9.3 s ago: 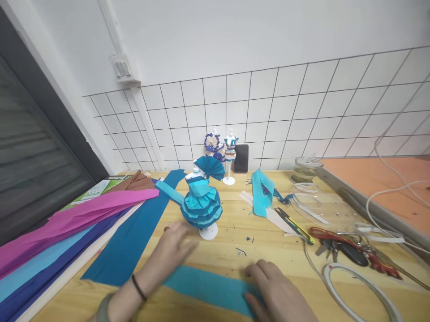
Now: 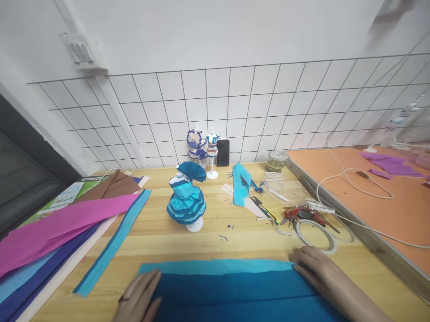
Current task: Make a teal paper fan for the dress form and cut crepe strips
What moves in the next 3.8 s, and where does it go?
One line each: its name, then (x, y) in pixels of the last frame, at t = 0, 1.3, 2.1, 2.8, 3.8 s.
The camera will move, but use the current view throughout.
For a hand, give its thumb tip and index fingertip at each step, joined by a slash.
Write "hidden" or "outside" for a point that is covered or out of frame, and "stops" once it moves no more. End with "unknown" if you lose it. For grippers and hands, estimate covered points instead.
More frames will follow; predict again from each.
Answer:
dark teal crepe paper sheet: (232, 298) (225, 290) (223, 289) (236, 286) (241, 295)
right hand: (293, 264)/(292, 268) (295, 286)/(287, 266) (296, 277)/(292, 269) (310, 277)/(304, 272) (323, 284)/(311, 274)

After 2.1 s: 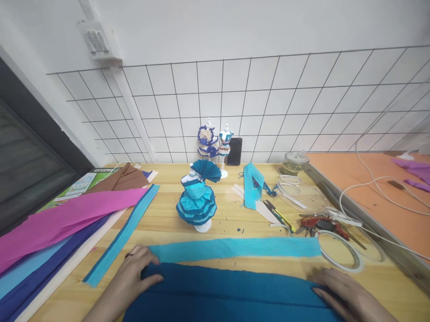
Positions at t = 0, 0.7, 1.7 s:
dark teal crepe paper sheet: (232, 297) (247, 296) (252, 306)
left hand: (161, 274)/(158, 267) (182, 271)/(185, 265) (172, 272)/(183, 271)
right hand: (315, 295)/(310, 284) (332, 296)/(324, 289) (349, 307)/(333, 292)

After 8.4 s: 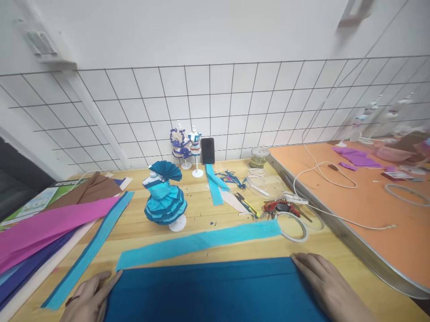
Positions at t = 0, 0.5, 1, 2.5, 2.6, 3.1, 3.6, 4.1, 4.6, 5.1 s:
left hand: (105, 290)/(121, 274) (103, 294)/(117, 274) (193, 274)/(199, 256) (195, 271)/(204, 267) (196, 271)/(204, 267) (198, 272)/(205, 266) (194, 271)/(204, 266) (193, 271)/(204, 266) (197, 278)/(202, 271) (151, 285)/(162, 274)
right hand: (304, 275)/(290, 260) (305, 279)/(292, 263) (302, 279)/(291, 262) (301, 272)/(288, 256) (288, 274)/(276, 255) (224, 296)/(215, 272) (259, 290)/(248, 262) (292, 286)/(285, 254) (208, 300)/(198, 270) (205, 303)/(195, 272)

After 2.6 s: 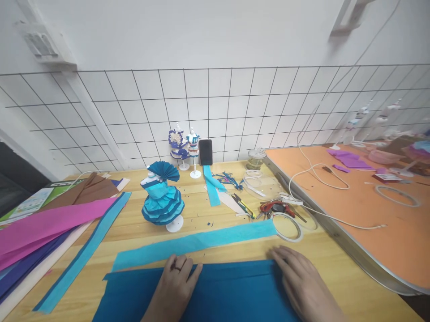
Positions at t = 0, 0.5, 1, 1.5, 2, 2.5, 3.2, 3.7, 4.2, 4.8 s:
left hand: (192, 271)/(201, 267) (194, 272)/(201, 266) (190, 271)/(201, 267) (189, 271)/(200, 266) (194, 278)/(198, 271) (147, 286)/(158, 275) (104, 288)/(123, 274) (100, 292)/(119, 281) (99, 292)/(117, 283) (109, 292)/(126, 268)
right hand: (282, 273)/(271, 255) (220, 295)/(212, 272) (255, 289)/(243, 261) (286, 284)/(280, 253) (204, 300)/(194, 270) (201, 303)/(192, 272) (201, 302)/(191, 276) (198, 303)/(188, 276) unknown

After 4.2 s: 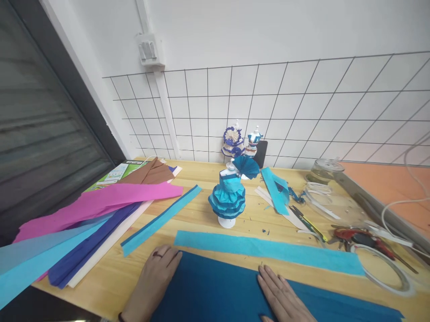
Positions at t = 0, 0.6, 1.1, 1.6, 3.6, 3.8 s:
left hand: (172, 258)/(183, 255) (178, 260)/(189, 245) (196, 276)/(199, 253) (193, 274)/(202, 255) (196, 275)/(187, 255) (196, 276)/(184, 254)

